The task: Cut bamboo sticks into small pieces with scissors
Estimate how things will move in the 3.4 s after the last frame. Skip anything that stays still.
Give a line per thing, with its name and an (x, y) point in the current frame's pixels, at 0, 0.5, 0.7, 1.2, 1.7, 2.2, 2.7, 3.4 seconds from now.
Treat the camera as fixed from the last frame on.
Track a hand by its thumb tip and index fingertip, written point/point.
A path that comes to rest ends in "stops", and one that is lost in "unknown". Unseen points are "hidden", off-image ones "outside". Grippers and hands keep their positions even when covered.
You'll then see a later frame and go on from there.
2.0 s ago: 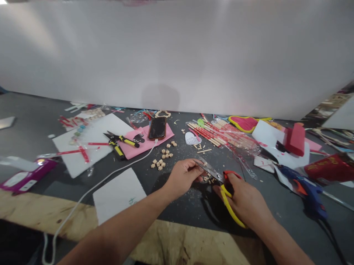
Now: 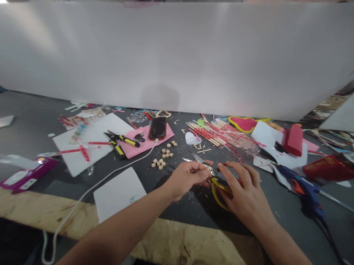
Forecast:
scissors with red and yellow handles: (218, 178) (221, 178) (223, 177) (224, 179) (228, 173) (221, 180) (219, 181) (220, 183)
short bamboo stick: (210, 172) (216, 179) (217, 178) (225, 203) (217, 180) (198, 157) (200, 161) (199, 163)
left hand: (211, 172)/(212, 176) (218, 182)/(217, 185) (215, 181)/(215, 181) (219, 198)/(221, 200) (215, 181)/(217, 182) (201, 158)/(202, 162) (201, 163)/(202, 163) (202, 165)/(204, 165)
right hand: (224, 184)/(219, 166) (222, 184)/(220, 162) (223, 182)/(229, 157) (221, 184)/(219, 162) (226, 179)/(227, 160) (218, 191)/(219, 169) (215, 192)/(215, 168) (218, 189)/(215, 169)

